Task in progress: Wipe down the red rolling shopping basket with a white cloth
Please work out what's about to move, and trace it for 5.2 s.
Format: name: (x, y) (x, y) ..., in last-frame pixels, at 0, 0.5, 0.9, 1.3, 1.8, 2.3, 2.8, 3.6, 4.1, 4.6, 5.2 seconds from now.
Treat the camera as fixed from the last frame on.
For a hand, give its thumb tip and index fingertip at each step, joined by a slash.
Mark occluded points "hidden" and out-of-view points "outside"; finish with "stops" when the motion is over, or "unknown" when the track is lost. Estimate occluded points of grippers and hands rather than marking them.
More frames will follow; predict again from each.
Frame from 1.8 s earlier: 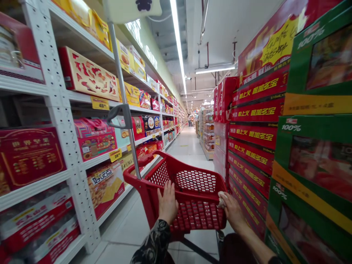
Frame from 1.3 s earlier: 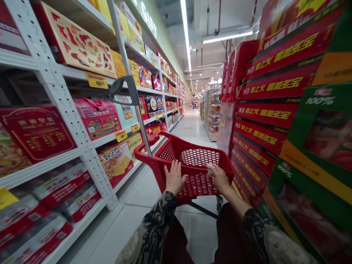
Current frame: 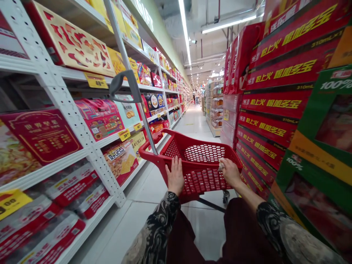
white cloth: (221, 166) (220, 166) (200, 164) (222, 166) (221, 166) (208, 166) (202, 165) (198, 164) (204, 162) (239, 164) (205, 162)
left hand: (178, 175)/(180, 159) (182, 173)/(185, 174) (183, 171)/(186, 173) (185, 172)/(188, 175) (183, 172)/(186, 175) (179, 169)/(182, 172) (176, 171)/(179, 158) (182, 172)/(183, 159) (182, 173)/(184, 159) (183, 173)/(184, 159) (186, 173)/(186, 160)
right hand: (222, 167)/(216, 160) (224, 168)/(217, 161) (204, 166)/(198, 161) (224, 166)/(219, 161) (225, 168)/(219, 161) (212, 167)/(207, 161) (208, 167)/(202, 159) (204, 166)/(197, 158) (211, 164)/(205, 156) (240, 167)/(239, 159) (207, 165)/(203, 158)

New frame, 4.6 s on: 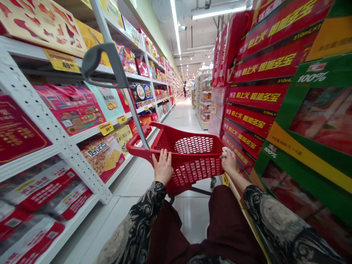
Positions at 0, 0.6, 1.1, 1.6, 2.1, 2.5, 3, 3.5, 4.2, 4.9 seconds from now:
white cloth: (224, 154) (192, 154) (156, 150) (129, 115) (133, 129) (147, 166) (141, 148) (145, 158) (166, 156) (187, 161)
left hand: (170, 165)/(171, 152) (172, 165)/(173, 152) (148, 158)/(148, 144) (139, 163)/(136, 148) (142, 169)/(138, 154) (146, 169)/(148, 162) (141, 172)/(139, 164) (146, 185)/(143, 171) (163, 185)/(163, 168) (182, 183)/(184, 167)
right hand: (224, 157)/(224, 150) (194, 157)/(190, 150) (162, 155)/(155, 150) (141, 122)/(127, 118) (143, 136)/(133, 132) (154, 169)/(145, 162) (145, 158)/(138, 155) (154, 167)/(145, 165) (173, 166)/(164, 161) (191, 171)/(184, 165)

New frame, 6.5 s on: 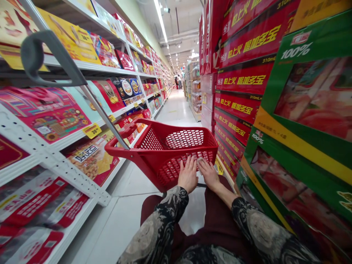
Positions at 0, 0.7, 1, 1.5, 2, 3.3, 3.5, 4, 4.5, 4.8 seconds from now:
white cloth: (200, 162) (205, 157) (197, 155) (185, 151) (172, 158) (151, 167) (137, 161) (143, 170) (168, 162) (176, 150)
left hand: (197, 176)/(197, 161) (192, 174)/(194, 160) (189, 174)/(191, 161) (179, 174)/(180, 161) (170, 175)/(170, 161) (143, 185)/(140, 168) (140, 185)/(136, 169) (140, 185)/(136, 169) (162, 178)/(162, 163) (172, 172)/(171, 157)
right hand: (203, 169)/(196, 163) (209, 167)/(203, 158) (201, 164)/(195, 155) (189, 162)/(182, 155) (178, 165)/(169, 160) (157, 173)/(148, 170) (143, 169)/(134, 165) (148, 177)/(140, 175) (174, 170)/(166, 166) (182, 161)/(174, 155)

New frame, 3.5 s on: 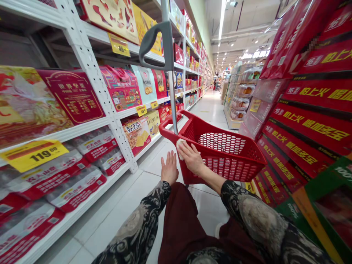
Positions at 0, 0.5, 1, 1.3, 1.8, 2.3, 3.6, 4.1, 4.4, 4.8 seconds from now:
white cloth: (180, 147) (182, 157) (205, 159) (218, 151) (231, 155) (251, 160) (243, 165) (234, 155) (242, 158) (246, 154)
left hand: (176, 169)/(175, 154) (176, 169)/(176, 154) (197, 171)/(199, 157) (208, 170)/(210, 156) (219, 174)/(224, 161) (233, 178)/(240, 166) (234, 172)/(238, 160) (214, 161)/(215, 149) (216, 163)/(216, 151) (210, 159)/(213, 147)
right hand: (184, 156)/(177, 150) (185, 165)/(179, 161) (210, 168)/(202, 162) (221, 163)/(215, 154) (234, 168)/(228, 158) (251, 174)/(245, 162) (248, 176)/(241, 164) (239, 164)/(233, 152) (247, 166)/(239, 154) (246, 159)/(242, 149)

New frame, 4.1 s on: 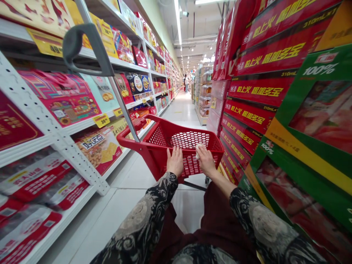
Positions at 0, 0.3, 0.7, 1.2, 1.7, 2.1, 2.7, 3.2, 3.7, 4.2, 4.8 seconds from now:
red rolling shopping basket: (177, 152) (178, 153) (182, 154) (185, 155) (184, 152) (187, 154) (187, 151) (183, 152) (179, 148) (175, 147) (176, 150)
white cloth: (199, 150) (205, 151) (208, 147) (188, 146) (157, 147) (147, 96) (150, 139) (177, 146) (172, 141) (174, 139) (187, 137)
left hand: (181, 160)/(181, 149) (183, 162)/(182, 150) (176, 160)/(178, 147) (157, 157)/(157, 142) (147, 147)/(145, 143) (158, 149)/(154, 145) (153, 147)/(150, 145) (161, 149)/(156, 146) (169, 150)/(172, 143) (176, 147)/(176, 139) (177, 149)/(173, 134)
right hand: (203, 158)/(197, 148) (210, 158)/(202, 149) (209, 152)/(204, 143) (191, 151)/(186, 142) (160, 153)/(152, 142) (156, 116)/(140, 98) (157, 149)/(148, 145) (180, 151)/(174, 140) (176, 152)/(172, 139) (180, 145)/(173, 136) (191, 139)/(185, 134)

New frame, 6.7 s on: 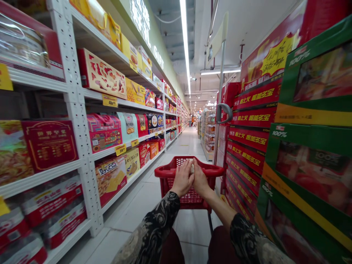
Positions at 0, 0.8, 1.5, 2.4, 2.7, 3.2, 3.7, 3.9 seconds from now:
white cloth: (193, 167) (186, 171) (180, 170) (166, 171) (175, 171) (185, 171) (180, 175) (197, 174)
left hand: (190, 174)/(190, 162) (183, 173)/(183, 163) (179, 174)/(180, 164) (165, 173)/(165, 164) (173, 174)/(174, 165) (184, 176)/(184, 164) (181, 181)/(179, 169) (182, 182)/(179, 169)
right hand: (195, 172)/(195, 157) (208, 179)/(203, 168) (211, 180)/(205, 169) (211, 181)/(206, 169) (212, 181)/(206, 169) (209, 179)/(205, 168) (185, 176)/(181, 167) (204, 175)/(197, 168)

